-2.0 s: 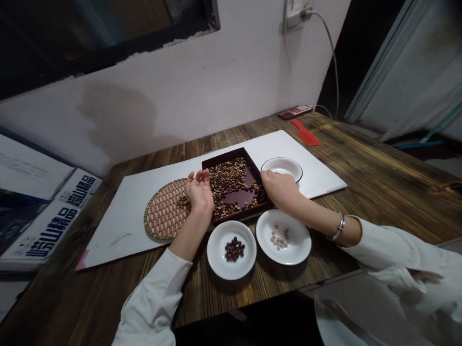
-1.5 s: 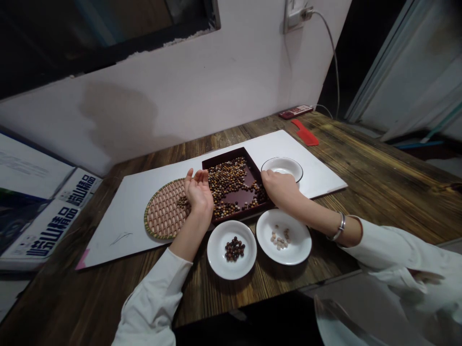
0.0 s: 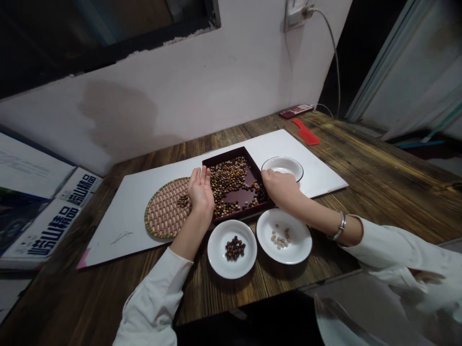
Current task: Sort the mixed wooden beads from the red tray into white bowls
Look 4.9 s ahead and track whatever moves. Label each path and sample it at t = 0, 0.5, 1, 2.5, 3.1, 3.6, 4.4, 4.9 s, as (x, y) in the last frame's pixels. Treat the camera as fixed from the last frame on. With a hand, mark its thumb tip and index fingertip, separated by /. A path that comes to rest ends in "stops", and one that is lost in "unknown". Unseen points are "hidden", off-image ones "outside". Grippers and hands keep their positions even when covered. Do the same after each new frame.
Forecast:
left hand: (202, 177)/(196, 166) (204, 176)/(199, 165) (212, 177)/(209, 164) (243, 194)/(238, 180) (242, 193)/(235, 181) (241, 192)/(238, 182) (241, 191)/(244, 188) (240, 191)/(244, 188)

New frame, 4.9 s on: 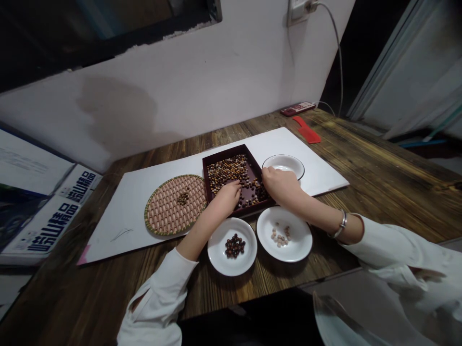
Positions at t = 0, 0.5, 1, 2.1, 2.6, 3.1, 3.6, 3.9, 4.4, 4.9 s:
left hand: (240, 188)/(245, 186) (241, 188)/(245, 185) (236, 192)/(245, 191) (247, 193)/(248, 194) (250, 195)/(252, 193) (256, 197)/(254, 194) (255, 191)/(258, 196) (256, 191)/(257, 199) (259, 196)/(259, 200) (259, 202)/(261, 206)

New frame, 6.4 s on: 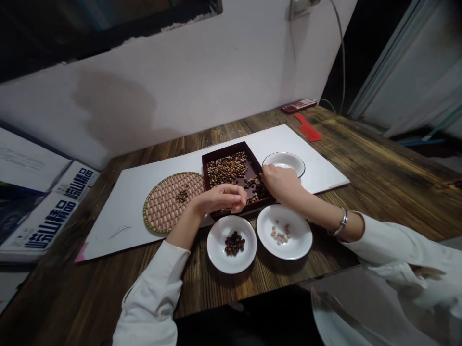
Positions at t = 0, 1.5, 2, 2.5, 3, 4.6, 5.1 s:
left hand: (241, 200)/(243, 206) (247, 204)/(246, 208) (248, 203)/(247, 207) (247, 202)/(247, 207) (248, 200)/(250, 207) (251, 196)/(252, 203) (251, 195)/(252, 202)
right hand: (266, 173)/(267, 175) (265, 172)/(267, 171) (268, 182)/(271, 177) outside (249, 298)/(238, 292) outside/(233, 342) unknown

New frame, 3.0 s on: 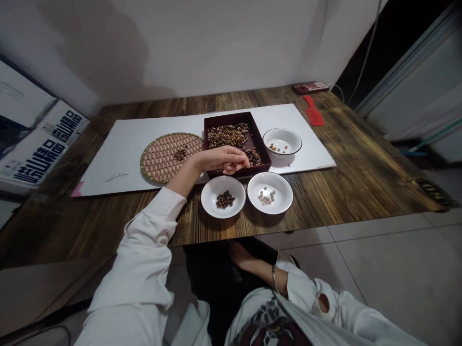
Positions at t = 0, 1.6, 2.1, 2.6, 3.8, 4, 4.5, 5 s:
small dark wooden bead: hidden hidden hidden hidden (238, 223) (237, 196) hidden hidden
right hand: (229, 249)/(220, 245) (211, 282)/(210, 277) unknown

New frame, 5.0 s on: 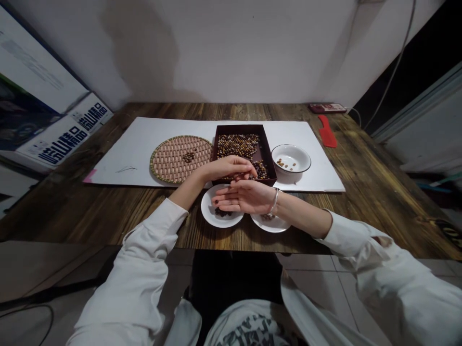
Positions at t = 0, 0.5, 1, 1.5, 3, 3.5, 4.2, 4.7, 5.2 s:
left hand: (255, 169)/(255, 177) (241, 151)/(243, 156) (240, 167)/(242, 162) (239, 168)/(242, 164) (234, 169)/(238, 170) (236, 163)/(239, 166) (236, 162)/(236, 167) (241, 163)/(238, 166) (244, 167)/(245, 165)

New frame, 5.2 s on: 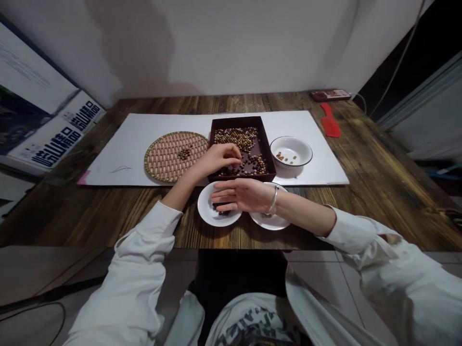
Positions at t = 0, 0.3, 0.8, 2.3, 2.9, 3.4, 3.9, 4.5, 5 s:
left hand: (241, 162)/(241, 160) (241, 166)/(242, 170) (240, 161)/(235, 170) (236, 164)/(238, 167) (239, 177)/(235, 177) (239, 180)/(236, 179) (238, 181)/(237, 181) (235, 184)/(236, 181) (235, 187)/(238, 186)
right hand: (224, 186)/(215, 188) (223, 185)/(215, 186) (224, 185)/(214, 187) (223, 185)/(214, 186) (224, 189)/(215, 192) (214, 234)/(198, 218) (216, 238)/(197, 220) (218, 238)/(198, 220) (220, 241)/(199, 220)

